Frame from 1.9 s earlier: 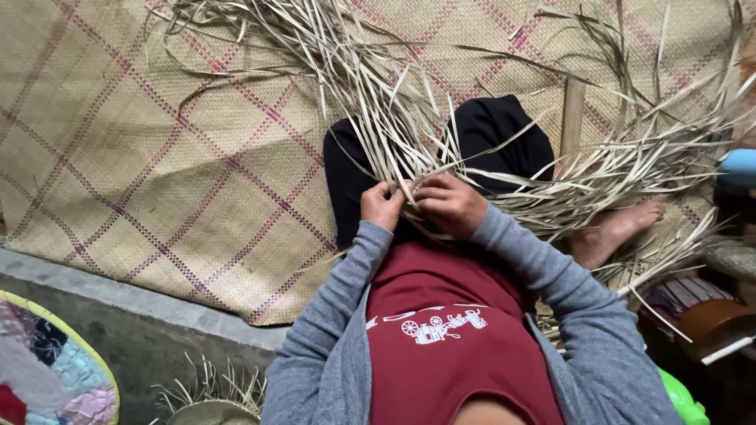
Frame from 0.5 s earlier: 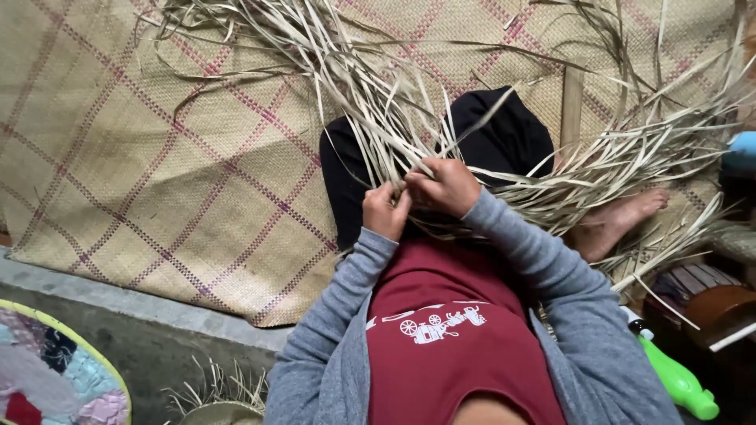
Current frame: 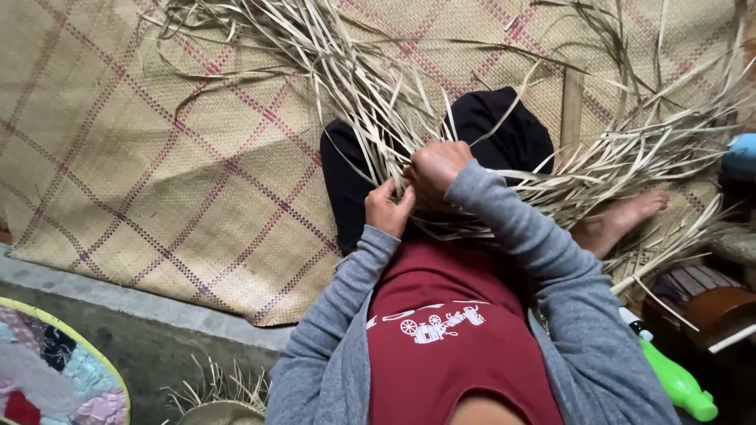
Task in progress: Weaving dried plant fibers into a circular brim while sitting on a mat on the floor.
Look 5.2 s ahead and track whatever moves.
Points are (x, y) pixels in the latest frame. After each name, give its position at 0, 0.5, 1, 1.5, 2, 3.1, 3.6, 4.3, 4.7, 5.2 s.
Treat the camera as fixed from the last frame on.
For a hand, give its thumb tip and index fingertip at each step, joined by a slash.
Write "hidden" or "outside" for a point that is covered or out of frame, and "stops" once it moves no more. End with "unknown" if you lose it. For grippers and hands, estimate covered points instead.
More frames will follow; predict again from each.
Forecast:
right hand: (411, 181)/(425, 174) (425, 186)/(434, 182) (422, 197)/(432, 194) (438, 200)/(450, 196) (432, 197)/(448, 191) (424, 170)/(435, 170) (424, 184)/(435, 175) (446, 196)/(452, 185) (435, 202)/(450, 192) (423, 185)/(434, 183)

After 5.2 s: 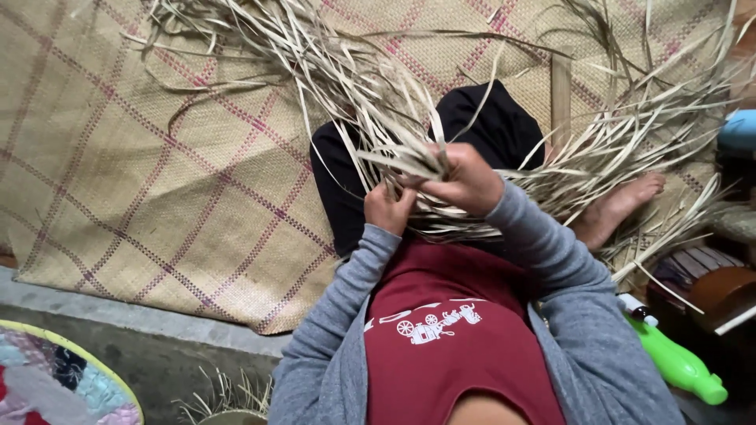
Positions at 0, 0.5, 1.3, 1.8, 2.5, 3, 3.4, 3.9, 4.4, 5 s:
left hand: (416, 186)/(402, 196) (412, 188)/(398, 200) (412, 183)/(405, 197) (423, 180)/(409, 186) (423, 179)/(413, 184) (425, 177)/(414, 183) (424, 180)/(406, 191) (422, 184)/(405, 195) (428, 176)/(413, 185) (435, 177)/(416, 192)
right hand: (411, 184)/(421, 182) (412, 166)/(416, 156) (424, 201)/(431, 188) (433, 190)/(450, 181) (433, 183)/(444, 182) (431, 190)/(448, 185) (418, 179)/(425, 174) (423, 167)/(432, 164) (441, 186)/(446, 175) (442, 192)/(460, 185)

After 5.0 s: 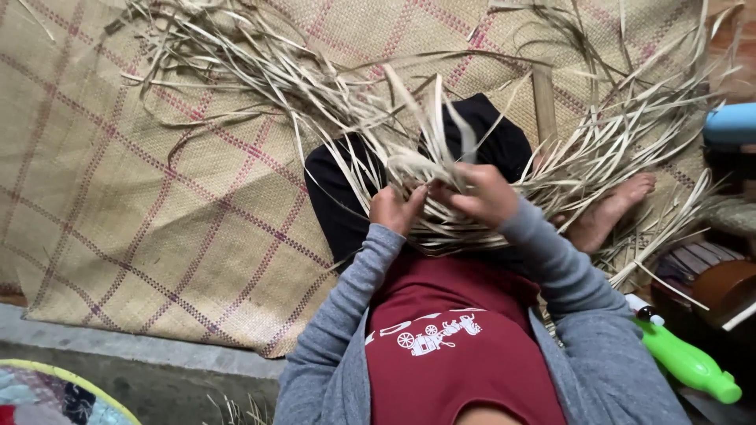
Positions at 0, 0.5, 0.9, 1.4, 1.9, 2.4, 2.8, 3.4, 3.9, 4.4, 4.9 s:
partly woven bundle of dried plant fibers: (425, 187) (426, 184) (423, 185) (420, 185) (413, 186) (416, 183) (414, 186) (421, 190) (421, 190) (414, 193) (405, 189)
left hand: (427, 187)/(410, 204) (426, 185)/(407, 199) (426, 186)/(406, 190) (406, 193)/(404, 180) (404, 183)/(392, 182) (412, 181)/(405, 183) (415, 179)/(406, 181) (210, 75)/(211, 82) (59, 48)/(64, 59) (305, 154)/(298, 147) (384, 213)/(381, 209)
right hand: (434, 202)/(451, 194) (425, 195)/(444, 188) (408, 196)/(419, 195) (582, 233)/(575, 175) unknown

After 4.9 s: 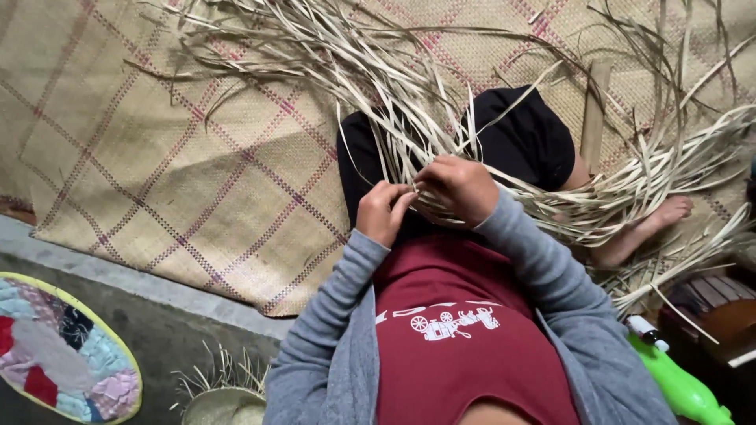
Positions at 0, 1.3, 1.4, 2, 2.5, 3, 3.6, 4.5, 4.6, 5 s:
right hand: (418, 186)/(421, 181) (427, 216)/(424, 213) (424, 218)/(422, 213) (432, 207)/(440, 207) (420, 195)/(421, 198) (417, 189)/(430, 190) (429, 215)/(435, 214) (429, 196)/(440, 196) (425, 197)/(429, 191) (425, 183)/(435, 179)

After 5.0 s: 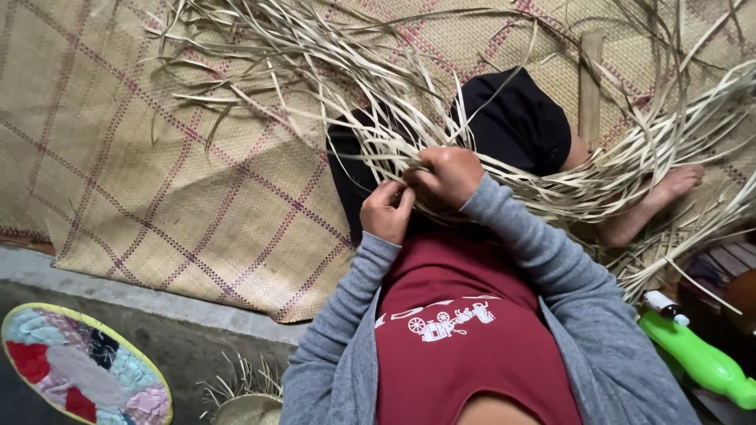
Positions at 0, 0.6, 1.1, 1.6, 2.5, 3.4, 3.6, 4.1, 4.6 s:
left hand: (410, 189)/(407, 193) (412, 187)/(408, 191) (418, 187)/(410, 192) (420, 186)/(409, 196) (417, 184)/(413, 177) outside/(91, 5) (149, 52)/(123, 30) (405, 203)/(403, 199) (274, 204)/(276, 203)
right hand: (417, 175)/(426, 170) (420, 214)/(431, 207) (435, 193)/(452, 189) (421, 180)/(431, 186) unknown

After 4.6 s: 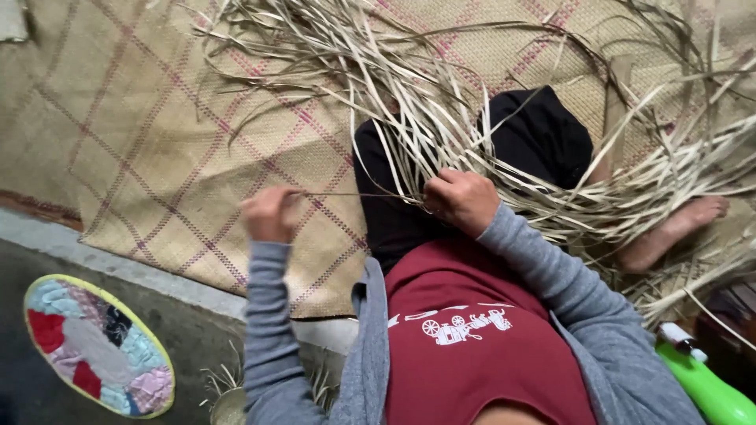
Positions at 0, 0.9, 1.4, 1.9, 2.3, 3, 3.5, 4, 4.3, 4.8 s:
partly woven bundle of dried plant fibers: (458, 170) (463, 169) (462, 165) (461, 170) (463, 186) (472, 175) (461, 181) (466, 181) (463, 178) (459, 181)
left hand: (297, 194)/(299, 193) (402, 176)/(397, 177) (449, 176)/(408, 196) (465, 163)/(449, 162) (472, 174)/(461, 171) (471, 173)/(461, 174) (471, 177)/(461, 176) (457, 174)/(457, 173) (470, 184)/(458, 176) (458, 184)/(453, 182)
right hand: (421, 199)/(436, 192) (488, 149)/(487, 147) (467, 152)/(469, 154) (474, 165)/(476, 160) (614, 205)/(635, 214) (477, 161)/(471, 155) (557, 72)/(560, 67) (676, 30)/(674, 23) (462, 146)/(464, 146) (454, 161)/(460, 162)

